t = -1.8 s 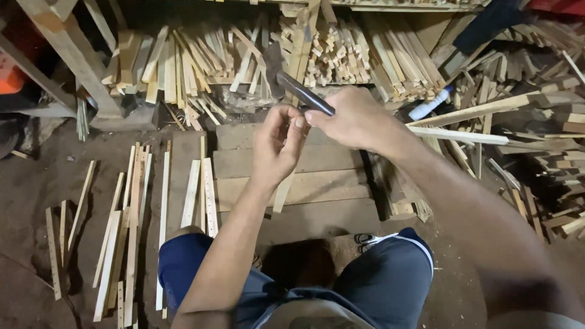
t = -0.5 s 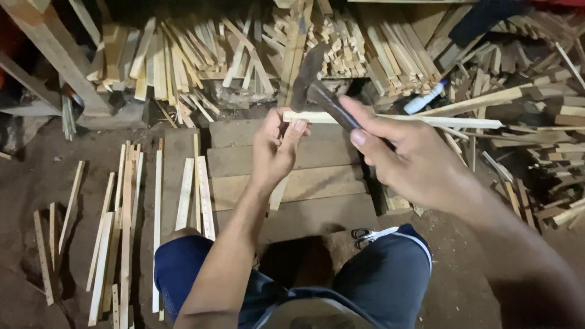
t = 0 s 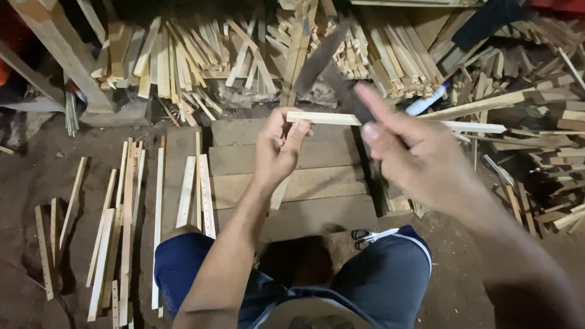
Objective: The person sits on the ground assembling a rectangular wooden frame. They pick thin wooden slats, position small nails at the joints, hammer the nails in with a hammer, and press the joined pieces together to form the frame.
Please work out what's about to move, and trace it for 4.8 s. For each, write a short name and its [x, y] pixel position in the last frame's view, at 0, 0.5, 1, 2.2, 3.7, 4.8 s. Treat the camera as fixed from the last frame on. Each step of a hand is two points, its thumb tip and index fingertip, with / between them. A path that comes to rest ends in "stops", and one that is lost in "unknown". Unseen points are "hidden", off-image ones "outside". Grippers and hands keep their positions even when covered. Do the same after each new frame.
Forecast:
dark-handled hammer: [347, 93] [356, 73] [331, 108] [311, 210] [320, 217] [320, 217]
pale narrow wooden slat: [395, 123] [395, 122] [397, 121] [368, 91] [457, 110] [531, 138]
tan flat wooden slat: [282, 183] [281, 184] [282, 183] [282, 159] [387, 160] [418, 167]
left hand: [305, 124]/[305, 116] [305, 124]/[304, 118] [304, 123]/[304, 117] [286, 102]/[286, 98] [406, 112]/[409, 101] [457, 126]/[459, 117]
right hand: [370, 136]/[361, 87] [375, 132]/[374, 72] [354, 142]/[341, 106] [306, 215]/[308, 208] [387, 158]/[388, 155] [406, 174]/[408, 184]

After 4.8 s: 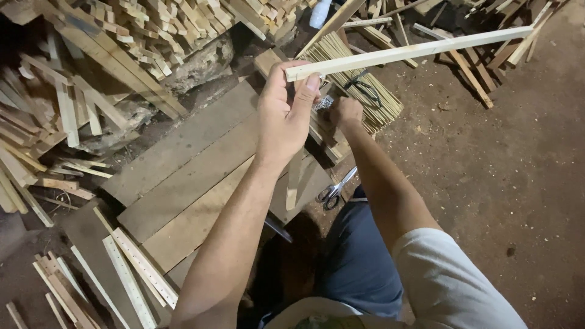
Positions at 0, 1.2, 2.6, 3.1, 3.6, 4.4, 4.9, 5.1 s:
pale narrow wooden slat: [409, 52] [404, 46] [186, 170] [156, 176] [146, 153] [167, 156] [164, 169] [170, 187]
tan flat wooden slat: [296, 163] [294, 162] [141, 326] outside [132, 306] [133, 308] [126, 315] [119, 328]
small metal nail: hidden hidden [147, 231] [102, 274] [94, 271] [27, 269] [40, 259] hidden
left hand: [314, 81]/[311, 67] [306, 76]/[302, 63] [93, 243]/[99, 227] [72, 260]/[67, 244] [68, 244]/[66, 233] [88, 238]/[74, 228] [60, 247]/[60, 236] [55, 255]/[58, 244]
right hand: [333, 107]/[340, 115] [333, 104]/[332, 101] [149, 230]/[145, 236] [111, 266]/[113, 270] [103, 270]/[96, 264] [24, 260]/[31, 264] [17, 272]/[13, 277] [41, 257]/[3, 273]

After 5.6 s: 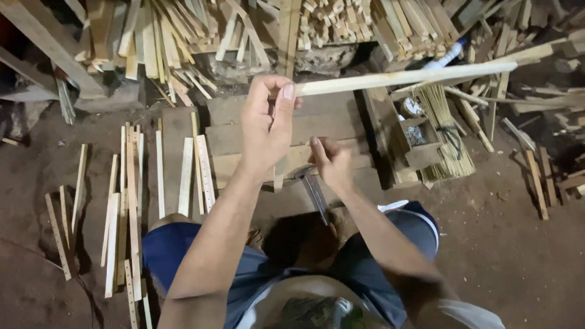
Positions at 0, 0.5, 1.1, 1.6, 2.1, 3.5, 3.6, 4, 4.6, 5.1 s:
dark-handled hammer: [313, 191] [314, 194] [315, 170] [351, 59] [335, 63] [355, 57] [350, 67] [343, 78] [354, 65] [346, 77]
pale narrow wooden slat: [399, 79] [403, 79] [402, 73] [405, 73] [402, 76] [412, 83] stops
left hand: [286, 87]/[293, 86] [294, 94]/[293, 88] [289, 82]/[294, 83] [293, 89]/[294, 82] [296, 90]/[297, 84] [304, 96]/[300, 89] [303, 96]/[301, 89] [303, 97]/[300, 92] [311, 99]/[306, 90] [312, 98]/[304, 86]
right hand: [313, 138]/[309, 153] [308, 190]/[314, 183] [314, 184]/[319, 187] [374, 107]/[360, 42] [363, 103]/[343, 61] [388, 110]/[379, 56] [383, 119]/[370, 93] [379, 113]/[362, 73] [388, 111]/[370, 70] [383, 116]/[361, 78]

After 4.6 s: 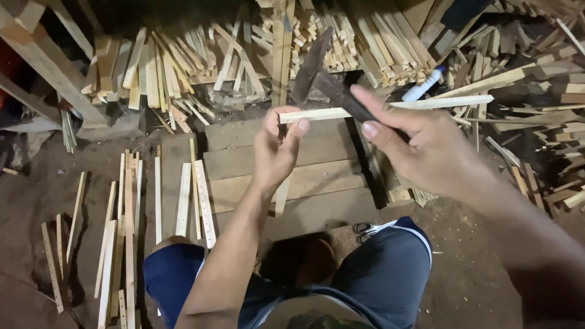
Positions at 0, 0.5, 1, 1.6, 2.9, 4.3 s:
dark-handled hammer: [340, 95] [334, 104] [339, 98] [331, 106] [293, 208] hidden
pale narrow wooden slat: [389, 108] [392, 110] [391, 111] [389, 111] [306, 97] [148, 85]
tan flat wooden slat: [283, 186] [283, 186] [284, 186] [282, 187] [256, 187] [274, 160]
left hand: [305, 124]/[301, 115] [306, 123]/[298, 112] [306, 124]/[302, 116] [305, 124]/[297, 112] [241, 118]/[242, 119] [159, 157]/[166, 156]
right hand: [372, 133]/[355, 98] [369, 137]/[348, 105] [370, 131]/[353, 96] [359, 138]/[344, 105] [293, 208]/[294, 200] [294, 150]/[292, 160]

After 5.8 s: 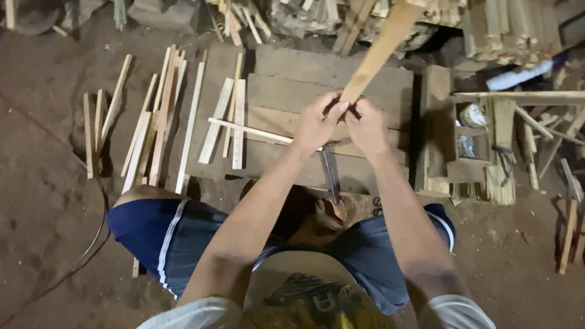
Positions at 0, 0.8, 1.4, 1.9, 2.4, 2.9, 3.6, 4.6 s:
pale narrow wooden slat: [261, 133] [254, 132] [244, 140] [194, 136] [179, 128] [178, 127] [220, 93] [294, 121]
tan flat wooden slat: [366, 71] [371, 86] [341, 90] [290, 80] [273, 58] [276, 57] [344, 50] [377, 89]
yellowish wooden slat: [232, 104] [232, 104] [232, 104] [232, 104] [232, 104] [232, 104] [233, 114] [374, 33]
left hand: [347, 104]/[346, 95] [333, 118]/[332, 110] [299, 132]/[299, 125] [235, 133]/[239, 132] [225, 152]/[220, 154] [227, 162]/[219, 159] [236, 114]/[241, 125] [376, 43]/[382, 34]
right hand: [344, 106]/[348, 112] [335, 121]/[339, 126] [304, 128]/[316, 136] [260, 117]/[272, 125] [239, 108]/[254, 114] [240, 105]/[254, 110] [304, 75]/[317, 87] [346, 115]/[349, 124]

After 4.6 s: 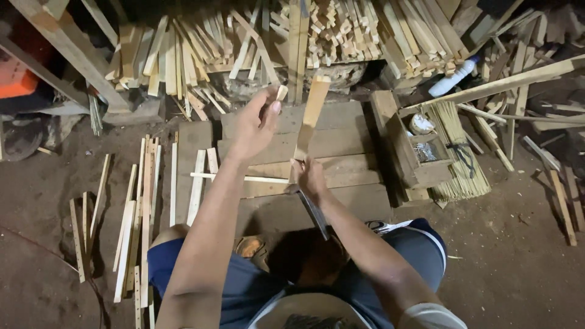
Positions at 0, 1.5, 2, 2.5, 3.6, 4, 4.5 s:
pale narrow wooden slat: [245, 178] [266, 188] [266, 183] [271, 185] [258, 195] [257, 194] [260, 189]
tan flat wooden slat: [307, 133] [334, 128] [336, 127] [340, 136] [318, 130] stops
yellowish wooden slat: [281, 94] [233, 94] [233, 90] [235, 93] [207, 99] [208, 99] [207, 91]
left hand: [275, 104]/[280, 96] [347, 84]/[348, 76] [347, 78]/[344, 63] [362, 86]/[359, 83] [322, 79]/[317, 79] [319, 81]/[318, 80] [335, 77]/[325, 82]
right hand: [288, 160]/[295, 167] [316, 162]/[324, 167] [320, 162]/[326, 165] [324, 164]/[329, 159] [310, 166]/[312, 166] stops

